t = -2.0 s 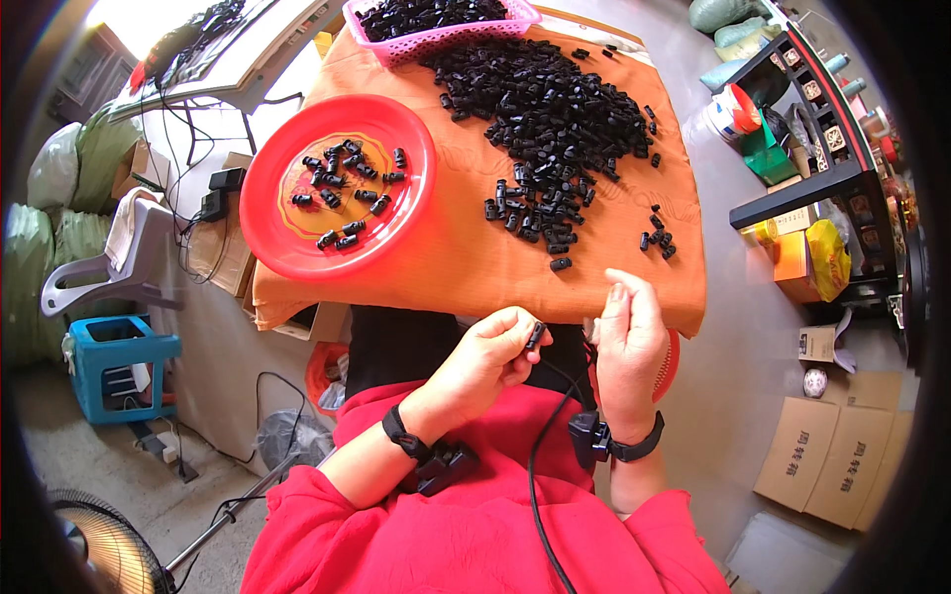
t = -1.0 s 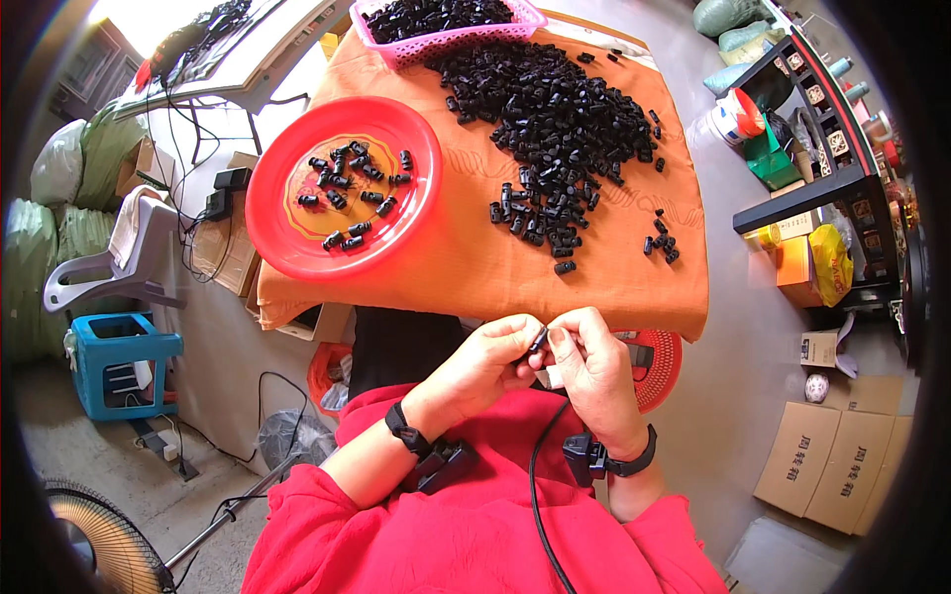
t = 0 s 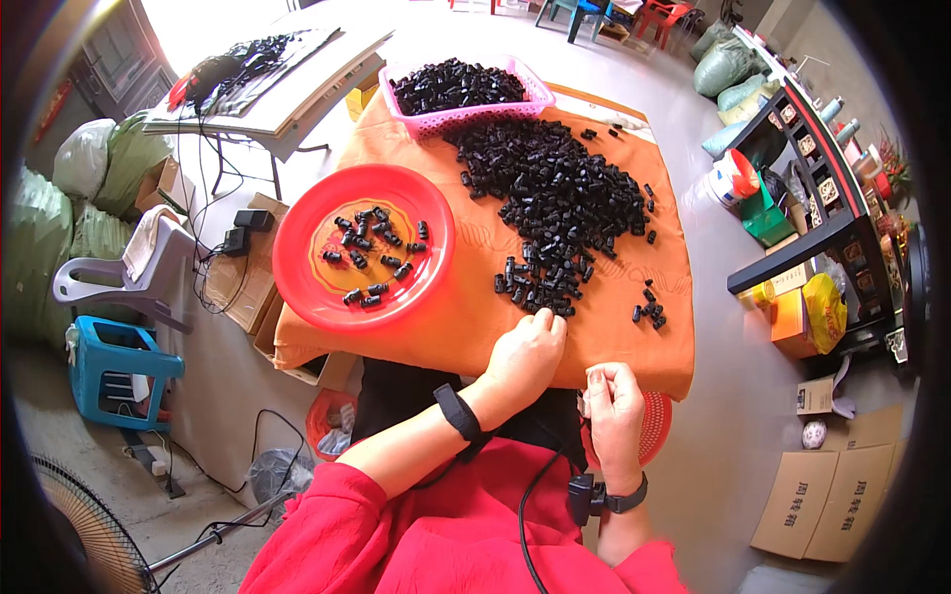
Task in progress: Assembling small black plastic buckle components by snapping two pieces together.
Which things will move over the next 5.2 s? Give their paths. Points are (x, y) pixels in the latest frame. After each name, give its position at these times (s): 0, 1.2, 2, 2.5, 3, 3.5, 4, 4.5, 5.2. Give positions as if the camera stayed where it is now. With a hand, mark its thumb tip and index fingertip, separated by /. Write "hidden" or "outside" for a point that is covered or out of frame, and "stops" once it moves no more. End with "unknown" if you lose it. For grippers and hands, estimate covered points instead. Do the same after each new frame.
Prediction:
small white and blue glue tube: (585, 401) (544, 436) (554, 435) (549, 445) (555, 444) (557, 419) (554, 377) (566, 345) (548, 366)
small black plastic buckle piece: (565, 312) (545, 390) (547, 403) (545, 395) (547, 395) (555, 362) (546, 327) (539, 313) (532, 317)
left hand: (559, 346)/(552, 334) (534, 384)/(545, 385) (541, 395)/(548, 404) (530, 380)/(548, 384) (531, 385)/(550, 373) (540, 361)/(555, 363) (534, 321)/(549, 331) (531, 306)/(546, 321) (525, 312)/(536, 325)
right hand: (594, 371)/(590, 380) (546, 408)/(557, 384) (558, 399)/(561, 393) (546, 415)/(558, 401) (552, 412)/(565, 393) (555, 386)/(567, 366) (541, 354)/(548, 310) (570, 308)/(565, 292) (534, 348)/(538, 293)

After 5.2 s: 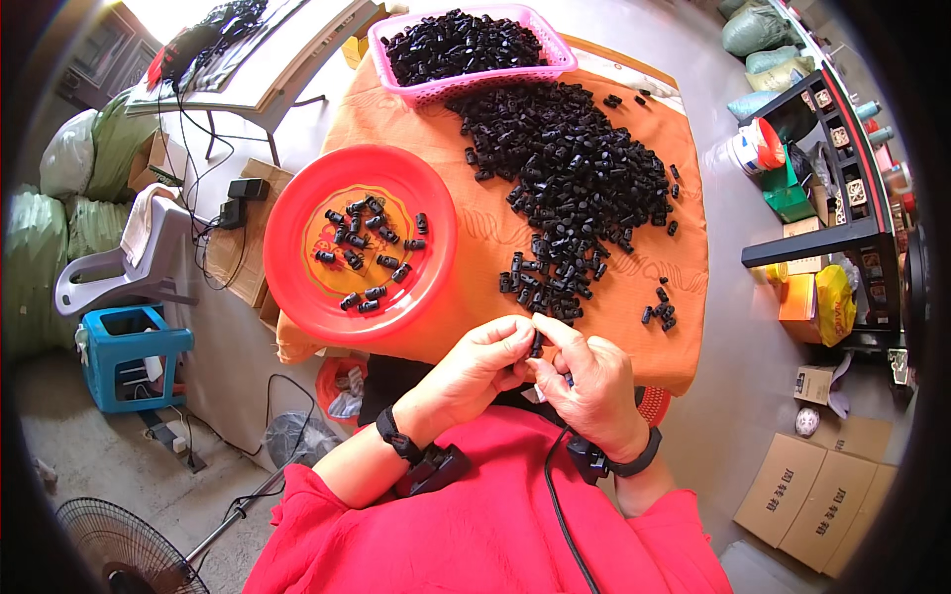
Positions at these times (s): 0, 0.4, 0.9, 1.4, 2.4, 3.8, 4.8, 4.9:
small white and blue glue tube: (547, 389) (546, 382) (542, 360) (540, 362) (572, 354) (538, 366) (531, 389) (538, 391)
small black plastic buckle piece: (535, 343) (533, 340) (536, 342) (535, 345) (527, 354) (530, 353) (519, 362) (521, 367)
left hand: (529, 330)/(539, 341) (525, 329)/(536, 338) (524, 330)/(537, 342) (525, 333)/(535, 348) (523, 339)/(529, 354) (522, 338)/(527, 352) (517, 345)/(522, 359) (521, 349)/(523, 365)
right hand: (536, 364)/(543, 315) (550, 346)/(551, 315) (557, 324)/(557, 302) (554, 326)/(556, 306) (588, 318)/(587, 298) (554, 332)/(557, 316) (528, 354)/(536, 347) (532, 356)/(537, 354)

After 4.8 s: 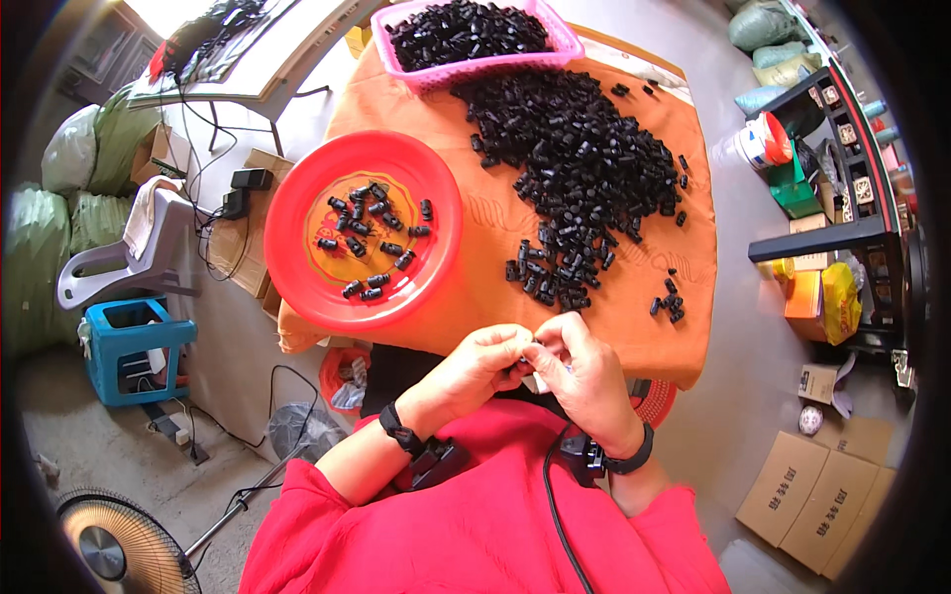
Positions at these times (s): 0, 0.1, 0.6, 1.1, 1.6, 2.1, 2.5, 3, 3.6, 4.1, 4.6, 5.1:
small white and blue glue tube: (539, 382) (546, 384) (570, 363) (581, 355) (588, 359) (586, 360) (573, 374) (569, 381) (565, 392) stops
small black plastic buckle piece: hidden hidden hidden hidden hidden (527, 291) (555, 325) (561, 344) (558, 342) (557, 352) stops
left hand: (526, 336)/(531, 351) (531, 341)/(531, 357) (471, 278)/(471, 282) (368, 215)/(341, 184) (521, 286)/(520, 252) (525, 296)/(523, 276) (545, 326)/(552, 316) (545, 331)/(554, 330) (543, 339)/(547, 327) (549, 346)/(564, 343) (546, 343)/(556, 344) (542, 336)/(549, 345)
right hand: (537, 346)/(545, 338) (542, 348)/(546, 346) (571, 325)/(568, 328) (587, 317)/(584, 322) (596, 321)/(591, 326) (593, 325)/(590, 327) (577, 335)/(576, 324) (574, 339)/(569, 332) (567, 352)/(570, 337) (571, 351)/(568, 338) (565, 351)/(564, 336) (549, 370)/(560, 335)

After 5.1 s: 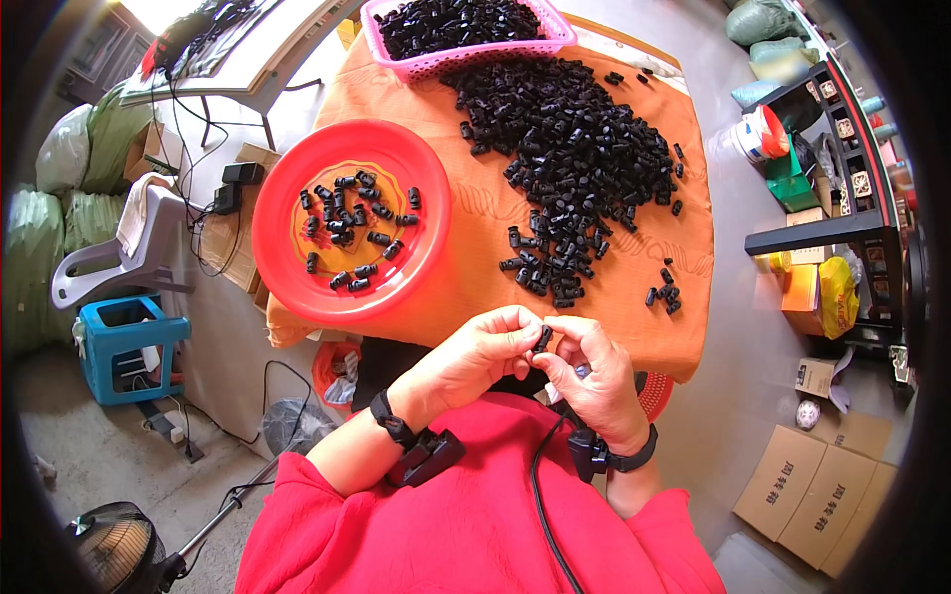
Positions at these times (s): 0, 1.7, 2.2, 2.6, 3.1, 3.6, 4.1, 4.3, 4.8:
small white and blue glue tube: (557, 389) (536, 347) (534, 346) (538, 342) (538, 350) (538, 347) (536, 371) (540, 370) (560, 356)
small black plastic buckle piece: (542, 339) (535, 330) (534, 330) (530, 335) (526, 336) (525, 337) (518, 342) (523, 340) (509, 322)
left hand: (531, 325)/(539, 335) (526, 315)/(536, 338) (526, 314)/(535, 336) (525, 316)/(529, 340) (523, 318)/(530, 339) (519, 316)/(525, 338) (516, 312)/(522, 339) (524, 318)/(527, 339) (497, 299)/(515, 318)
right hand: (538, 360)/(549, 323) (553, 312)/(554, 304) (551, 312)/(552, 304) (559, 311)/(559, 300) (559, 312)/(559, 303) (553, 314)/(555, 303) (527, 333)/(531, 330) (538, 325)/(539, 326) (562, 312)/(558, 318)

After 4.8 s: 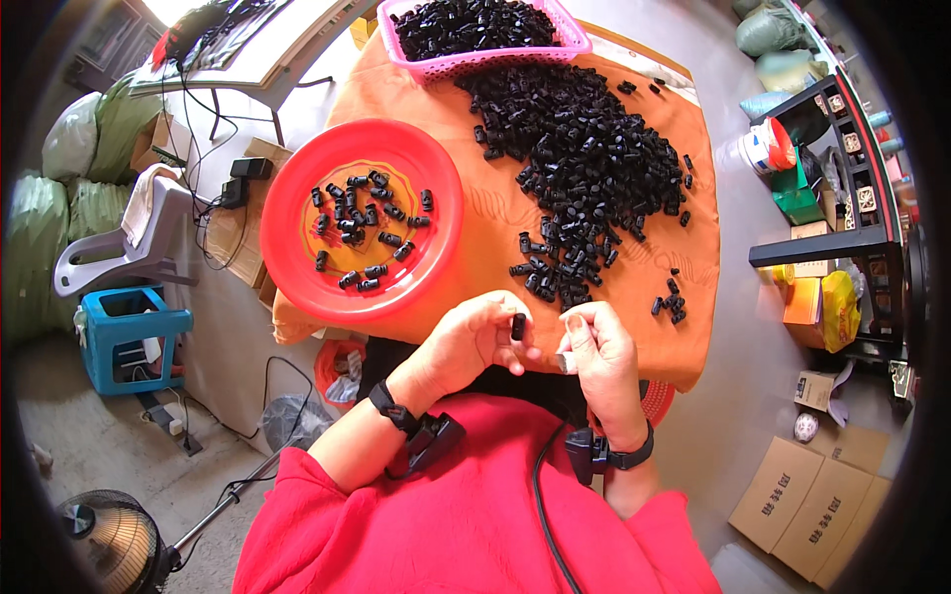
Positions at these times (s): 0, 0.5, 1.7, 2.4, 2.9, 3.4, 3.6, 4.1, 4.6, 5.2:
small white and blue glue tube: (566, 362) (576, 360) (566, 379) (556, 382) (550, 372) (549, 359) (546, 358) (543, 357) (566, 354) (552, 377)
small black plastic buckle piece: (520, 270) (523, 270) (549, 338) (545, 347) (539, 345) (541, 342) (541, 340) (541, 341) (533, 345) (534, 348)
left hand: (506, 304)/(523, 323) (517, 280)/(509, 268) (540, 331)/(547, 341) (538, 331)/(544, 350) (535, 323)/(547, 341) (535, 323)/(545, 345) (535, 324)/(545, 345) (535, 323)/(541, 346) (530, 328)/(540, 348) (534, 334)/(538, 350)
right hand: (569, 319)/(566, 325) (583, 318)/(576, 325) (563, 337)/(559, 323) (561, 335)/(555, 340) (560, 327)/(556, 331) (565, 317)/(564, 318) (563, 318)/(563, 316) (562, 319)/(561, 320) (581, 311)/(578, 311) (553, 331)/(552, 338)

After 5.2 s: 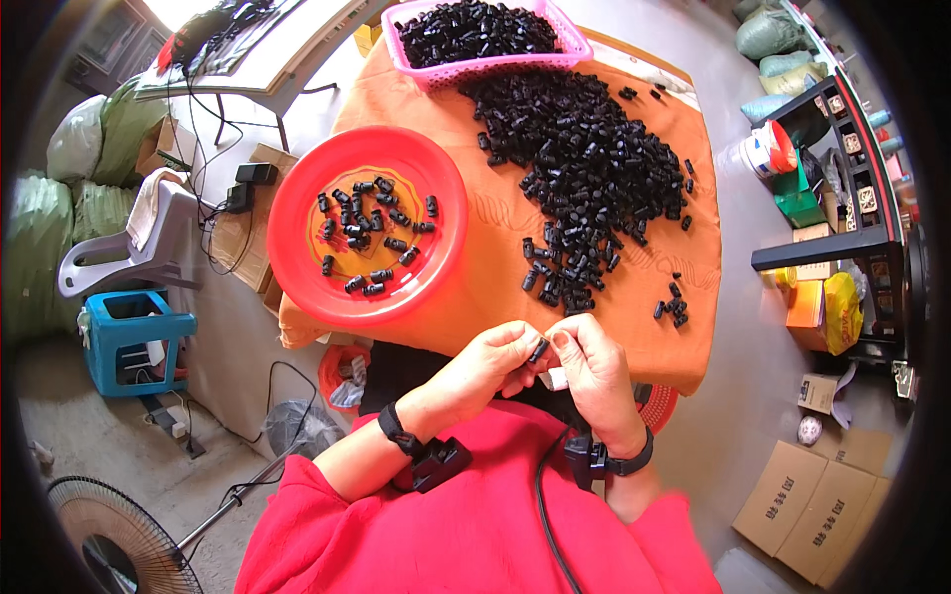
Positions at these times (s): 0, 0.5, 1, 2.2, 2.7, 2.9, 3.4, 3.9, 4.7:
small white and blue glue tube: (556, 379) (577, 360) (613, 309) (624, 325) stops
left hand: (538, 336)/(541, 353) (401, 236)/(386, 210) (436, 240)/(437, 214) (569, 197)/(572, 182) (623, 402)/(626, 388) (598, 414)/(595, 403) (555, 418)/(574, 412) (556, 336)/(555, 327) (568, 252)/(561, 256)
right hand: (557, 334)/(555, 341) (582, 322)/(581, 329) (624, 308)/(623, 300) (538, 373)/(524, 340) (616, 321)/(609, 301) (666, 311)/(658, 290) (452, 431)/(444, 401) (475, 478)/(466, 467) (472, 409)/(480, 388)

